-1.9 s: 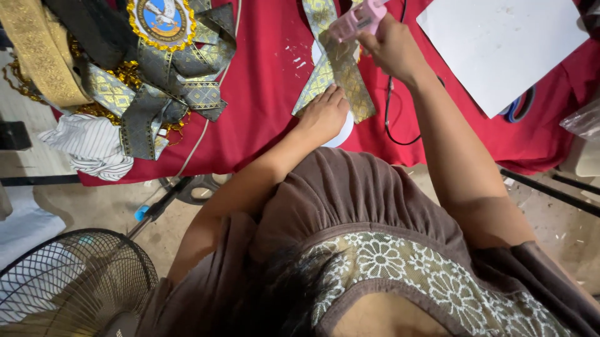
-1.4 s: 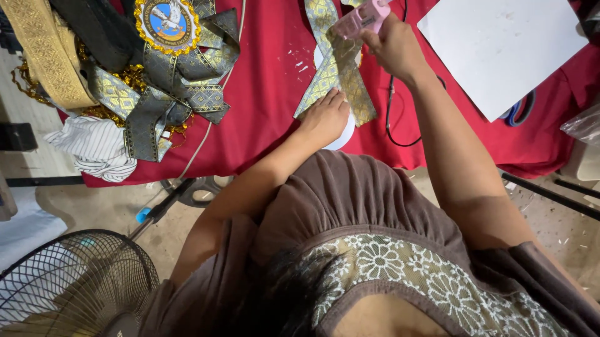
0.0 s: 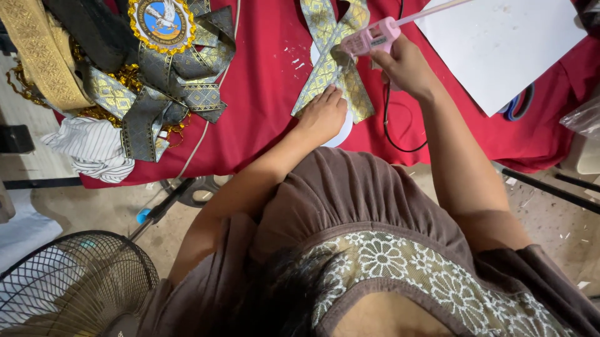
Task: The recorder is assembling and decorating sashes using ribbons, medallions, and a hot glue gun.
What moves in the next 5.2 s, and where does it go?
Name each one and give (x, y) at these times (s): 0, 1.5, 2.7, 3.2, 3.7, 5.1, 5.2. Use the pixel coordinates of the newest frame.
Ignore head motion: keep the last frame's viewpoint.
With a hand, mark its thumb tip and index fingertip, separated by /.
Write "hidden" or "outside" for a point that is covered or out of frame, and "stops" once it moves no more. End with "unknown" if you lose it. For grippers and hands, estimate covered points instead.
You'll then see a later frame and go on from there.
pink hot glue gun: (373, 38) (346, 41) (347, 54) (353, 56) (370, 57) (374, 40) (373, 42)
right hand: (374, 52)/(376, 45) (348, 56)/(358, 43) (350, 67)/(354, 53) (355, 69)/(359, 59) (373, 71)/(380, 62) (374, 56)/(386, 39) (375, 59)/(390, 42)

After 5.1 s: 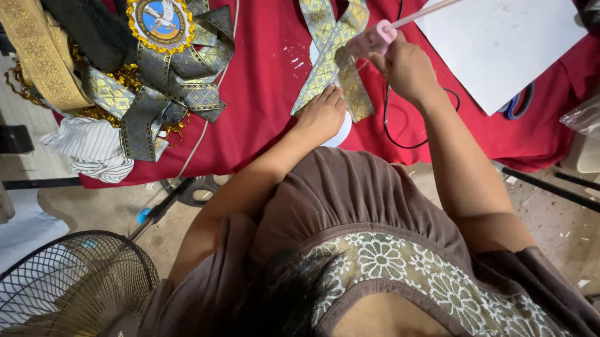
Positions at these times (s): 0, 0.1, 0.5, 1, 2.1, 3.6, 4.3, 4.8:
pink hot glue gun: (372, 41) (371, 43) (395, 35) (499, 45) (511, 40) stops
white paper disc: (337, 128) (337, 128) (337, 128) (352, 96) (391, 122) (439, 149) (444, 110) (380, 89)
left hand: (341, 110)/(339, 103) (341, 109)/(338, 103) (340, 110)/(338, 101) (336, 81)/(335, 83) (383, 101)/(397, 72) (433, 123)/(433, 121) (354, 81)/(351, 81) (258, 68)/(258, 77)
right hand: (372, 57)/(384, 40) (373, 60)/(388, 42) (393, 54)/(400, 50) (482, 56)/(493, 56) (430, 119)/(406, 84) (415, 125)/(408, 111) (469, 55)/(430, 74) (405, 47)/(390, 62)

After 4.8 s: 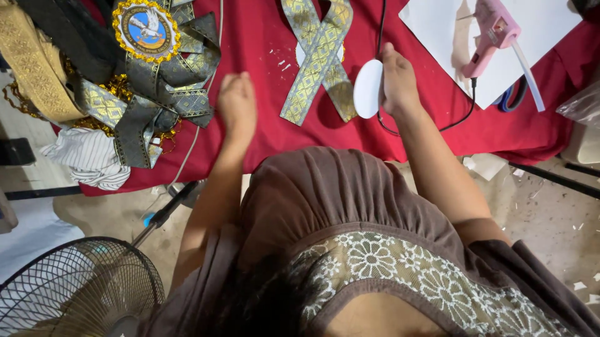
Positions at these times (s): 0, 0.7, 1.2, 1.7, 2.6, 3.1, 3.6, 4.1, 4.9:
white paper disc: (368, 89) (345, 60) (338, 84) (329, 73) (323, 54) stops
left hand: (245, 76)/(246, 85) (321, 72)/(320, 67) (307, 92)/(307, 87) (306, 79)/(305, 68) (296, 56)/(297, 49) (295, 55)/(298, 49) (296, 56)/(298, 50) (297, 57)/(299, 50) (299, 61)/(295, 53)
right hand: (391, 45)/(377, 61) (391, 44)/(379, 51) (369, 95)/(374, 89) (353, 70)/(355, 64) (347, 50)/(349, 45) stops

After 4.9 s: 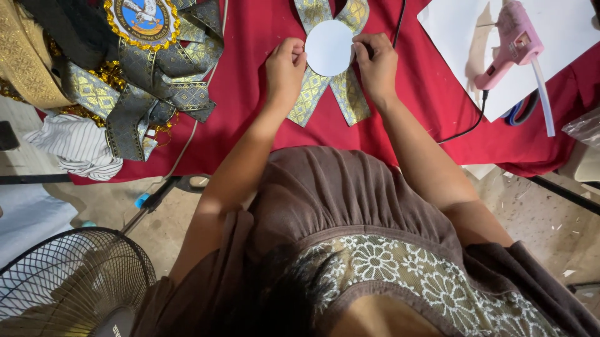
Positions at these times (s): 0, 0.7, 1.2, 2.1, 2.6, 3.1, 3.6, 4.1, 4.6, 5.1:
white paper disc: (330, 48) (330, 47) (329, 49) (328, 49) (327, 50) (325, 51) (324, 54) (327, 54) (340, 51) (352, 49)
silver and gold ribbon sash with medallion: (330, 52) (330, 52) (330, 54) (328, 57) (328, 58) (324, 59) (322, 61) (323, 63) (336, 64) (347, 64)
left hand: (304, 53)/(300, 44) (306, 52)/(299, 37) (297, 62)/(288, 47) (298, 61)/(301, 50) (299, 65)/(296, 52) (310, 89)/(294, 60) (310, 89)/(289, 59) (310, 71)/(294, 55) (323, 67)/(316, 55) (333, 73)/(326, 58)
right hand: (359, 44)/(358, 38) (362, 46)/(361, 48) (351, 52)/(361, 45) (360, 43)/(354, 50) (356, 50)/(355, 46) (355, 26)/(365, 13) (342, 43)/(351, 33) (344, 48)/(346, 35) (367, 41)/(362, 43) (378, 58)/(368, 59)

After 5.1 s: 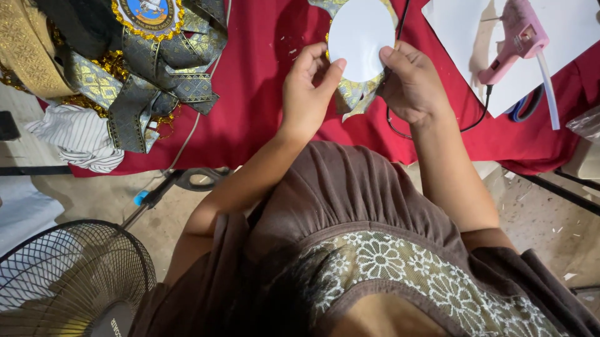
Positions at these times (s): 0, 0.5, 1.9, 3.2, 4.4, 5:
white paper disc: (361, 39) (365, 39) (364, 54) (362, 37) (370, 53) (374, 64)
silver and gold ribbon sash with medallion: (359, 46) (363, 46) (364, 57) (362, 44) (370, 56) (376, 62)
left hand: (342, 63)/(335, 48) (338, 63)/(335, 46) (332, 56)/(332, 56) (346, 69)/(350, 59) (338, 46)/(335, 68) (344, 56)/(339, 78)
right hand: (387, 48)/(376, 50) (391, 54)/(384, 53) (400, 66)/(388, 70) (387, 64)/(377, 72) (400, 61)/(395, 78) (416, 37)/(401, 35)

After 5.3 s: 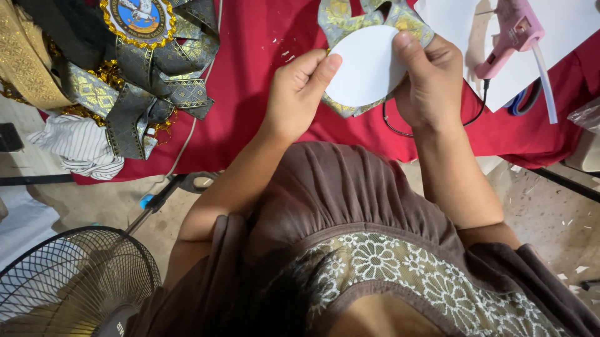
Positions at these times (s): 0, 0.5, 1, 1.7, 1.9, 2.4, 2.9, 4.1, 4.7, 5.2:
white paper disc: (365, 66) (384, 43) (379, 40) (364, 28) (360, 28) (359, 27) (342, 38) (345, 71) (345, 66) (342, 71)
silver and gold ribbon sash with medallion: (366, 65) (381, 50) (377, 48) (363, 37) (360, 36) (358, 36) (344, 44) (349, 55) stops
left hand: (334, 59)/(335, 79) (337, 70)/(346, 61) (342, 68)/(349, 68) (329, 56)/(332, 57) (330, 59)/(334, 56) (328, 63)/(332, 60) (311, 46)/(316, 47) (334, 55)/(338, 51) stops
right hand: (406, 38)/(394, 38) (431, 15)/(409, 9) (426, 13)/(401, 14) (381, 56)/(373, 58) (381, 60)/(381, 71) (386, 56)/(380, 63) (385, 47)/(375, 61) (371, 44)/(363, 43) (364, 49)/(361, 40) (360, 54)/(360, 46)

